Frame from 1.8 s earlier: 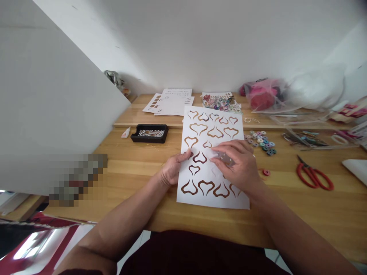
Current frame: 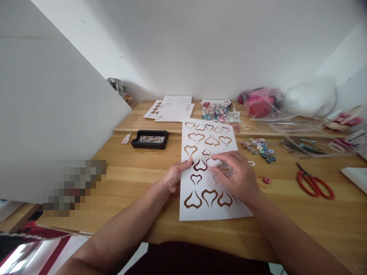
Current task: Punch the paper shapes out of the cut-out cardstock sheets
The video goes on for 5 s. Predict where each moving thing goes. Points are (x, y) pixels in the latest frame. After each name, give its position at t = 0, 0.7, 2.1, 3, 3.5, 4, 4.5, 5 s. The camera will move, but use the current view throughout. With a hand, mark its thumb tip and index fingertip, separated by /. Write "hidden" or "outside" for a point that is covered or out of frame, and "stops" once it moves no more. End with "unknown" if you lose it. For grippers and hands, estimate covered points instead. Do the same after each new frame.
white cardstock sheet with heart cut-outs: (212, 168) (214, 171) (217, 180) (209, 158) (209, 156) (209, 147) (206, 143) (205, 145)
large white paper heart outline: (213, 167) (215, 170) (216, 177) hidden hidden hidden hidden hidden
left hand: (194, 159)/(204, 165) (197, 162)/(204, 165) (207, 180)/(206, 171) (194, 163)/(194, 156) (195, 164)/(194, 157) (191, 157)/(191, 151) (187, 157)/(195, 161) (187, 156)/(199, 160)
right hand: (214, 166)/(213, 159) (218, 168)/(220, 169) (216, 168)/(215, 173) (244, 148)/(242, 153) (245, 142)/(237, 151) (230, 155)/(229, 153) (227, 153)/(228, 155) (213, 166)/(215, 155)

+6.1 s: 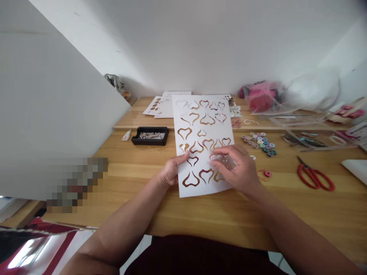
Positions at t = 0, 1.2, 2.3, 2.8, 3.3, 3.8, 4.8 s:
white cardstock sheet with heart cut-outs: (206, 144) (208, 147) (208, 158) (205, 147) (192, 135) (200, 141) (212, 147)
small white paper heart outline: (214, 159) (215, 163) (220, 161) (244, 145) (245, 151) hidden hidden
left hand: (190, 151)/(201, 156) (192, 154)/(200, 157) (200, 163)/(204, 157) (192, 156)/(195, 151) (184, 145)/(182, 136) (194, 152)/(194, 146) (198, 154)/(202, 152)
right hand: (214, 160)/(215, 154) (217, 163)/(219, 163) (218, 157)/(220, 161) (244, 142)/(243, 143) (240, 150)/(239, 151) (237, 147)/(234, 143) (210, 164)/(210, 157)

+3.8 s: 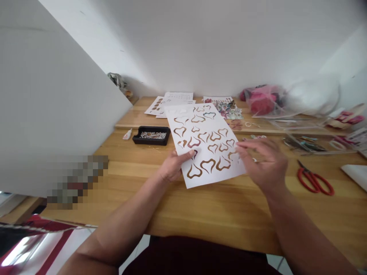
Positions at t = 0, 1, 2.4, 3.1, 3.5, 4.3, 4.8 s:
white cardstock sheet with heart cut-outs: (202, 141) (214, 148) (211, 151) (211, 152) (212, 153) (215, 155) (186, 136)
small white paper heart outline: hidden (210, 161) (208, 161) (208, 162) (209, 163) (207, 165) (246, 140)
left hand: (196, 152)/(196, 146) (200, 154)/(203, 153) (198, 155)/(202, 153) (200, 155)/(202, 153) (200, 156)/(203, 154) (199, 155)/(204, 156) (180, 142)/(179, 138)
right hand: (240, 148)/(237, 144) (212, 165)/(212, 157) (217, 164)/(213, 160) (216, 165)/(211, 163) (215, 166)/(211, 165) (215, 167)/(208, 166) (248, 139)/(244, 136)

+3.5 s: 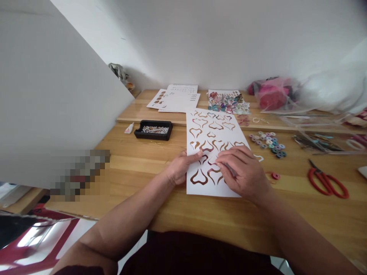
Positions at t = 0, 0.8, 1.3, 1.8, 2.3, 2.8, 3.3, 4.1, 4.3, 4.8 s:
white cardstock sheet with heart cut-outs: (217, 150) (220, 153) (189, 131) stops
small white paper heart outline: hidden hidden (247, 152) (247, 152) (247, 152) (247, 152) (249, 151) (248, 145) (247, 143) (248, 142)
small white paper heart outline: (213, 160) (212, 162) (256, 137) (245, 142) (241, 141) stops
left hand: (204, 152)/(207, 151) (203, 152)/(208, 152) (183, 138)/(182, 133) stops
right hand: (220, 164)/(216, 163) (219, 165)/(213, 163) (258, 136)/(253, 133) (244, 140)/(241, 141) (251, 143)/(247, 143) (250, 162)/(248, 161) (257, 152)/(250, 152) (256, 148)/(249, 145) (257, 146)/(250, 138) (255, 147)/(248, 145)

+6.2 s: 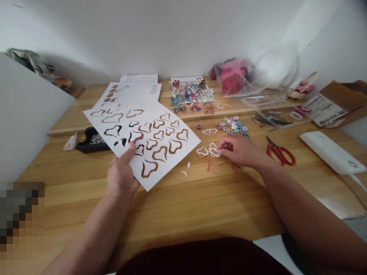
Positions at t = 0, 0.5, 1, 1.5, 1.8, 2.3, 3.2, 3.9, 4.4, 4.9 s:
large white paper heart outline: (213, 150) (213, 150) (213, 150) (211, 148) (210, 150) (215, 148) (219, 147) (219, 147) (221, 145) hidden
right hand: (220, 150)/(220, 150) (219, 153)/(220, 152) (218, 154)/(222, 154) (215, 147)/(216, 149) (207, 151)/(206, 152) (222, 147)/(218, 149) (237, 141)/(231, 142) (226, 146)/(221, 146) (221, 146)/(216, 148) (212, 154)/(205, 151)

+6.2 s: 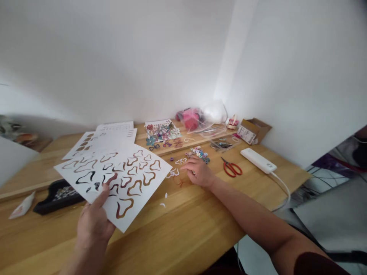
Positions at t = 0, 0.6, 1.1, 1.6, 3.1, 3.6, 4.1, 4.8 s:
white cardstock sheet with heart cut-outs: (118, 174) (153, 179) (150, 178) (153, 183) (152, 191) (155, 194) (153, 194) (156, 200)
left hand: (112, 184)/(113, 176) (134, 193)/(136, 184) (127, 193)/(135, 183) (121, 185)/(132, 177) (113, 187)/(137, 181) (119, 186)/(142, 182) (117, 187)/(140, 182) (121, 189)/(147, 184)
right hand: (188, 171)/(181, 172) (188, 155)/(175, 169) (171, 167)/(171, 166) (171, 172)/(171, 169) unknown

